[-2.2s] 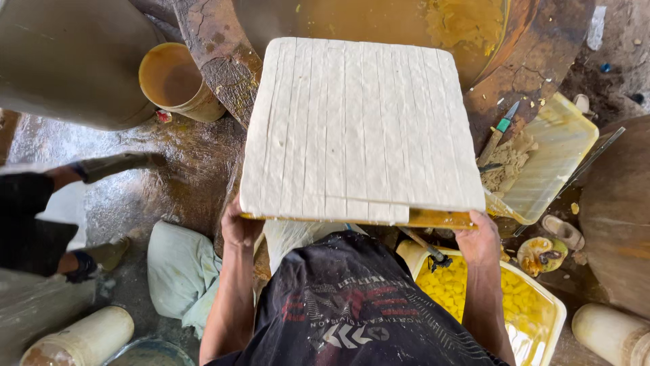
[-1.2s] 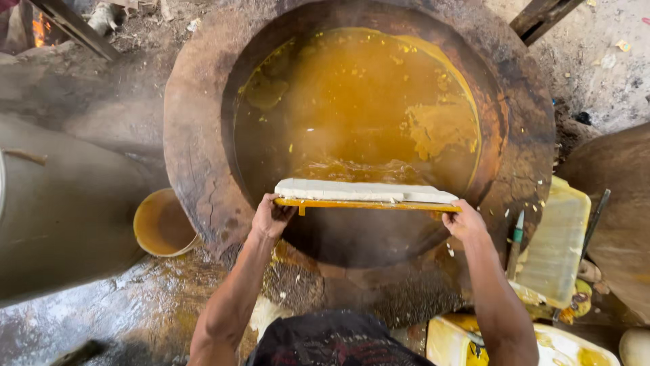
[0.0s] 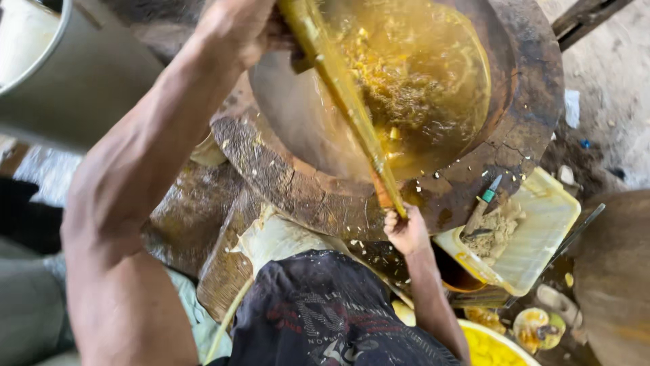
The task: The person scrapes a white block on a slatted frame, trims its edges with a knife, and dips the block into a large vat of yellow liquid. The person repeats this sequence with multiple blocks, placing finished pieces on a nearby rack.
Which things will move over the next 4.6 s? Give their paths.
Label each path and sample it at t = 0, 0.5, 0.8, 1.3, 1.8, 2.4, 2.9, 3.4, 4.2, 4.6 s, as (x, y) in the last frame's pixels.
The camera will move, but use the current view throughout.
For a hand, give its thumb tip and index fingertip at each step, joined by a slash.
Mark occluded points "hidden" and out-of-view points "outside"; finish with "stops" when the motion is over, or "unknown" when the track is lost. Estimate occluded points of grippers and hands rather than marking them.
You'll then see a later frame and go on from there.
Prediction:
yellow wooden board: (345, 97) (278, 194) (228, 327) outside outside outside outside outside outside outside
left hand: outside/(290, 2) outside/(150, 352) outside outside outside outside outside outside outside outside
right hand: (407, 203)/(396, 205) (418, 187)/(396, 172) (288, 240)/(280, 241) outside outside outside outside outside outside outside

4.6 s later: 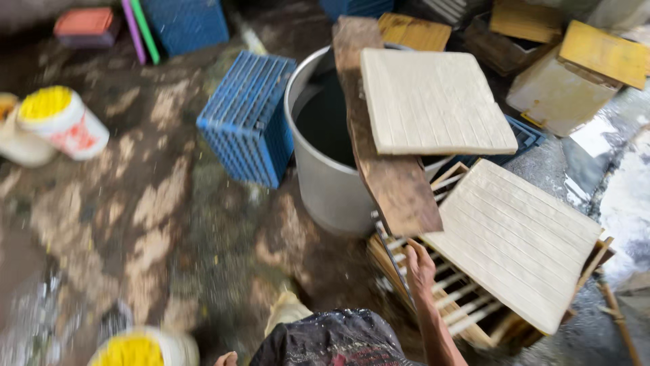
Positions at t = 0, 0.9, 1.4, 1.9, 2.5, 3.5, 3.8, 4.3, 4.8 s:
white tofu slab: (432, 102) (432, 102) (428, 114) (445, 105) (407, 133) outside outside hidden hidden
left hand: (244, 330)/(243, 338) (341, 85)/(341, 81) (431, 65)/(425, 56) (454, 68)/(443, 83) (393, 83)/(389, 94) outside outside unknown
right hand: (411, 248)/(411, 241) (450, 193)/(452, 200) (453, 193)/(451, 201) (460, 166)/(463, 173) (447, 201)/(445, 207) outside outside unknown

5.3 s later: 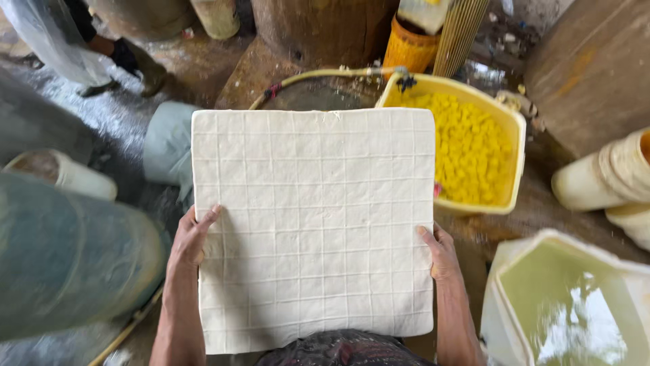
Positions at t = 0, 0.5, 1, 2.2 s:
white tofu slab: (315, 228) (329, 64) outside outside
left hand: (220, 205)/(216, 197) (252, 42)/(244, 51) outside outside
right hand: (418, 226)/(414, 215) (417, 60)/(412, 61) outside outside

